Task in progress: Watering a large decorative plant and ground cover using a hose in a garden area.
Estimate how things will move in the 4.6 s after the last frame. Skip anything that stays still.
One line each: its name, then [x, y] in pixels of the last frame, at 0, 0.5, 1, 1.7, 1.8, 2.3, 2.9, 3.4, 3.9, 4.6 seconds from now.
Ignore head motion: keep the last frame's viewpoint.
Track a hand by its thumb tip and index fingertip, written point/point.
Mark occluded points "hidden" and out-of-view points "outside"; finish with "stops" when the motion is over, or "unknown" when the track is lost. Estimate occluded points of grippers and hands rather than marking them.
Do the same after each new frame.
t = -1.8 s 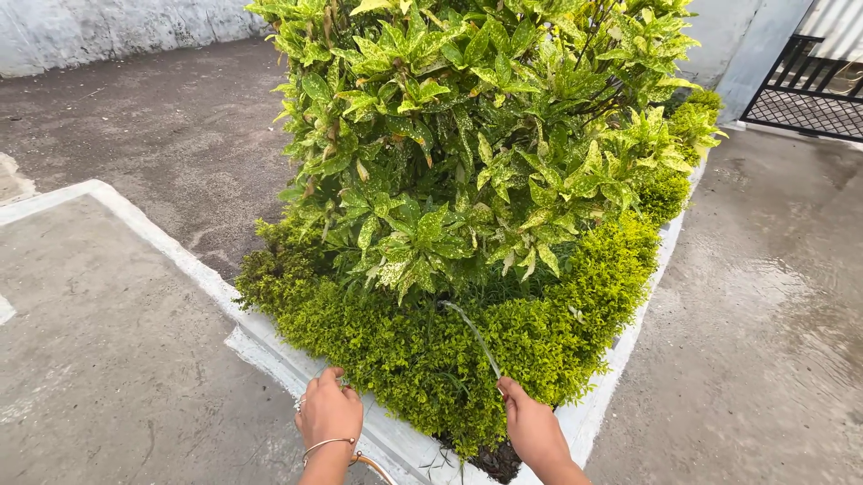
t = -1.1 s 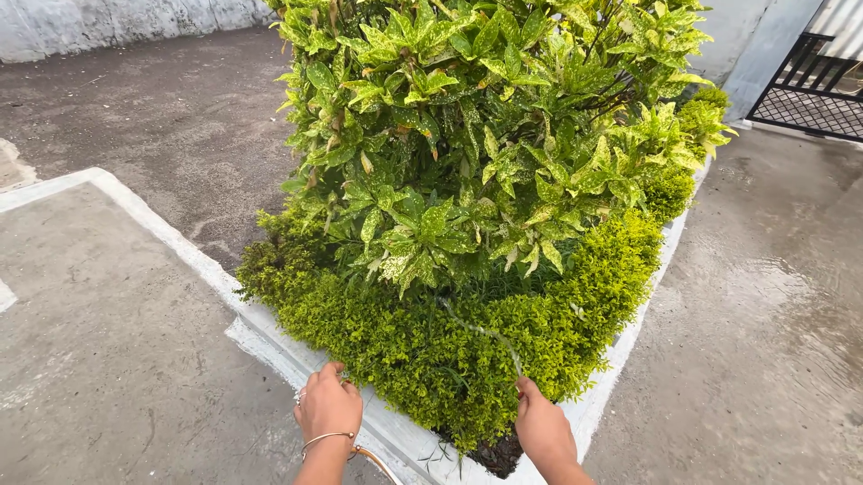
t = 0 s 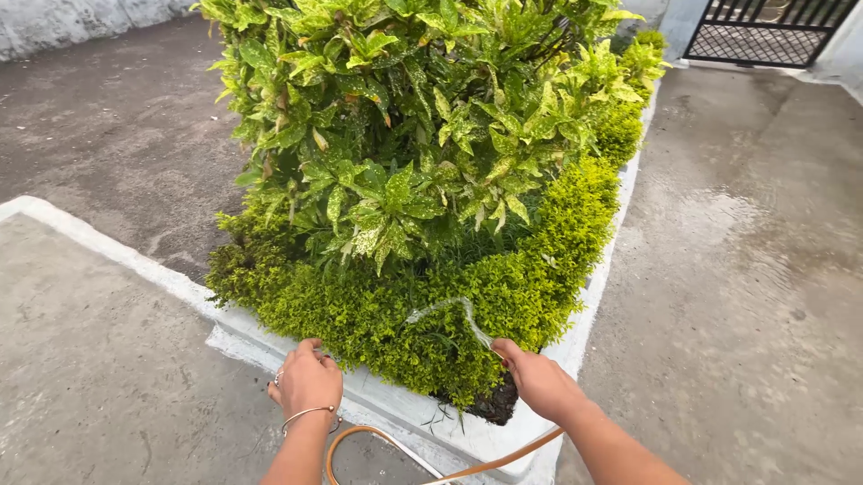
orange and white garden hose: [502, 462] outside outside outside outside [517, 476] [557, 443] [559, 418] [556, 413] [575, 390]
left hand: [325, 362]/[318, 345] [287, 398]/[280, 379] [307, 398]/[306, 382] [326, 396]/[333, 387] [322, 390]/[328, 381] [353, 347]/[353, 347] [393, 366]/[386, 353] [377, 351]/[369, 336] [374, 353]/[366, 339] [376, 348]/[370, 333]
right hand: [508, 362]/[497, 346] [505, 388]/[496, 369] [548, 419]/[538, 402] [512, 377]/[512, 363] [504, 378]/[500, 367] [544, 338]/[536, 332] [566, 326]/[556, 321] [563, 298]/[551, 295] [551, 295]/[539, 295] [554, 295]/[541, 296]

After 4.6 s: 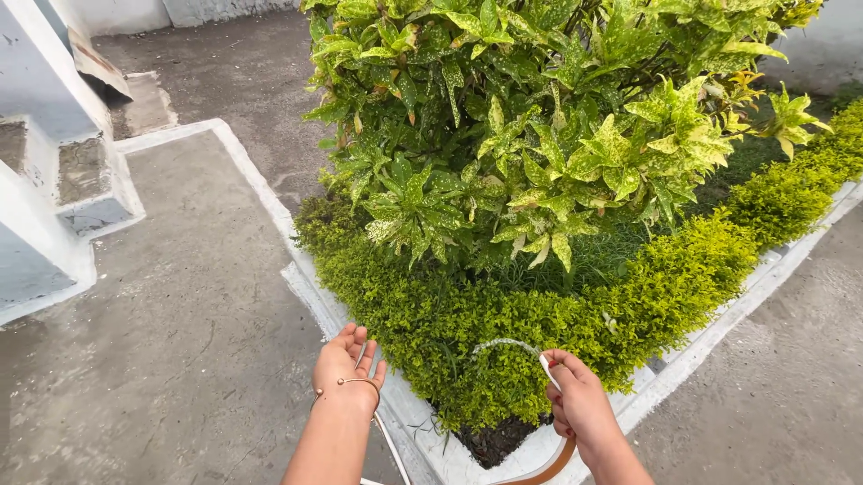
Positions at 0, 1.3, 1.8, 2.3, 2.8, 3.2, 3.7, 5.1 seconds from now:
orange and white garden hose: [533, 478] [525, 464] [506, 477] [513, 475] [508, 477] [509, 480] [504, 484] outside
left hand: [348, 340]/[352, 324] [342, 341]/[345, 326] [347, 346]/[350, 330] [345, 343]/[346, 329] [348, 347]/[349, 331] [350, 349]/[351, 332] [341, 358]/[345, 343] [345, 340]/[351, 329]
right hand: [554, 365]/[542, 360] [564, 357]/[552, 352] [567, 363]/[558, 358] [579, 365]/[567, 358] [561, 365]/[550, 359] [561, 369]/[550, 364] [586, 375]/[574, 369] [553, 400]/[541, 392]

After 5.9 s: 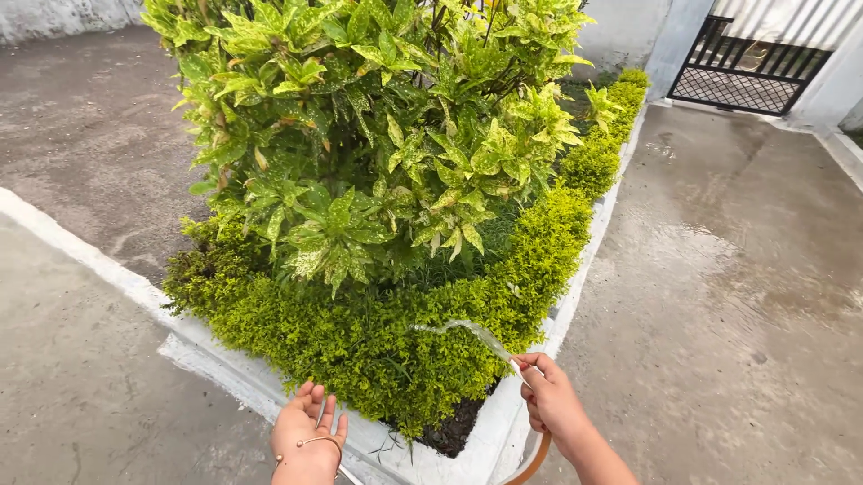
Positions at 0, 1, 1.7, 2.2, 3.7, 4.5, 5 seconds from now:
orange and white garden hose: [530, 470] [324, 480] [598, 422] [553, 441] [464, 403] [465, 437] outside
left hand: [308, 399]/[308, 384] [360, 403]/[356, 390] [355, 416]/[348, 406] [337, 429]/[333, 424] [342, 460]/[336, 457] [318, 420]/[311, 424] outside
right hand: [526, 369]/[515, 364] [564, 370]/[549, 360] [550, 373]/[534, 367] [547, 340]/[531, 328] [598, 255]/[574, 216] [562, 304]/[547, 291] [568, 335]/[551, 327]

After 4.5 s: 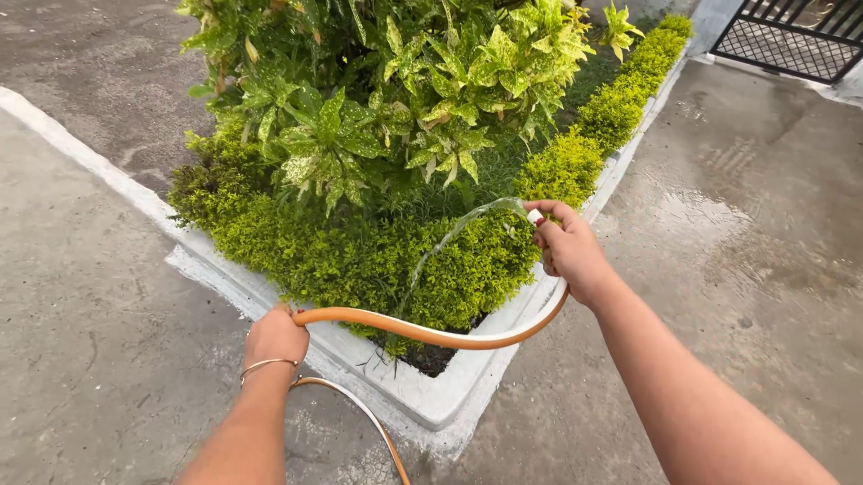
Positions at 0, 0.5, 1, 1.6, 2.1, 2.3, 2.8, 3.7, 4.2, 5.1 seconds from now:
orange and white garden hose: [431, 337] [441, 389] [541, 374] [564, 381] [562, 380] [566, 382] [532, 380] [471, 381] [503, 360] [520, 340]
left hand: [298, 314]/[293, 319] [340, 394]/[337, 387] [403, 310]/[389, 303] [411, 336]/[399, 327] [394, 346]/[379, 332] [396, 350]/[380, 334] [383, 349]/[369, 337] [329, 333]/[319, 320] [325, 312]/[316, 302] [390, 331]/[377, 323]
right hand: [535, 220]/[523, 208] [542, 257]/[527, 249] [561, 260]/[550, 250] [554, 284]/[543, 264] [555, 277]/[549, 266] [556, 283]/[552, 268] [549, 256]/[546, 248] [506, 246]/[497, 258] [519, 212]/[514, 227] [522, 223]/[517, 232]

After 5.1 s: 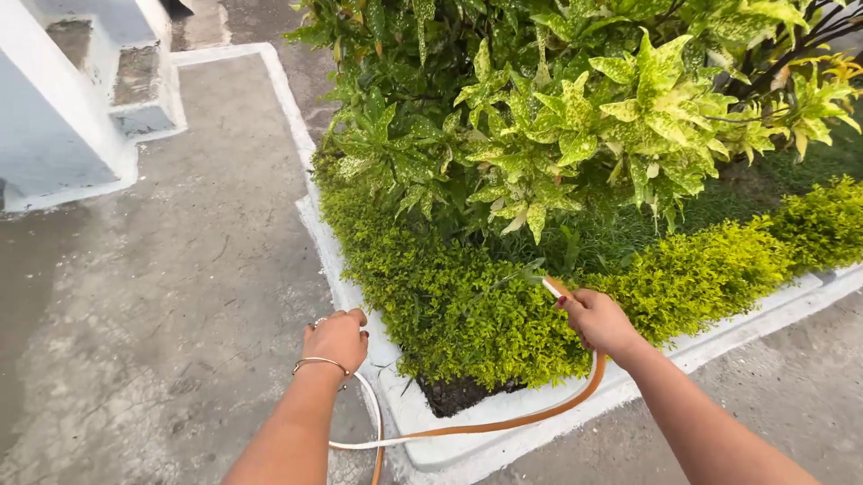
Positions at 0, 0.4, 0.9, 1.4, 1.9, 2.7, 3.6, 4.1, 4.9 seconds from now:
orange and white garden hose: [499, 426] [495, 448] [485, 482] [525, 469] [574, 457] [575, 469] [573, 461] [568, 444] [545, 394]
left hand: [362, 337]/[360, 324] [347, 360]/[350, 348] [315, 371]/[325, 354] [348, 354]/[349, 339] [445, 371]/[441, 358] [456, 386]/[445, 370] [420, 386]/[412, 367] [425, 383]/[415, 366] [414, 314]/[417, 297]
right hand: [569, 301]/[562, 309] [552, 318]/[546, 328] [566, 322]/[565, 331] [589, 333]/[585, 311] [635, 346]/[613, 320] [617, 348]/[592, 332] [624, 347]/[607, 336] [602, 311]/[577, 298] [634, 273]/[632, 252]

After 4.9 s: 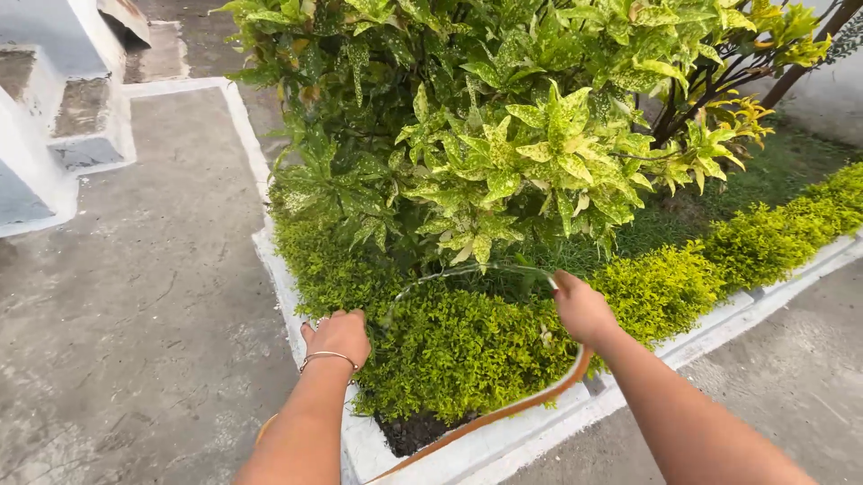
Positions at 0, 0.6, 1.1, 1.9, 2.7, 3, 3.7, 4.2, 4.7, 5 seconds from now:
orange and white garden hose: [485, 419] [441, 413] [489, 484] [485, 481] outside outside [523, 478] [545, 480] [572, 484] [551, 440]
left hand: [352, 343]/[357, 326] [346, 297]/[349, 279] [334, 314]/[342, 299] [338, 316]/[347, 304] [346, 335]/[350, 321] [339, 335]/[348, 319] [358, 321]/[360, 298] [389, 336]/[390, 318] [419, 345]/[412, 316] [424, 353]/[414, 329]
right hand: [562, 294]/[561, 274] [495, 270]/[486, 248] [545, 334]/[530, 321] [520, 350]/[501, 335] [504, 363]/[482, 351] [522, 375]/[502, 364] [543, 356]/[525, 341] [584, 365]/[562, 351] [605, 370]/[580, 358] [610, 333]/[593, 316]

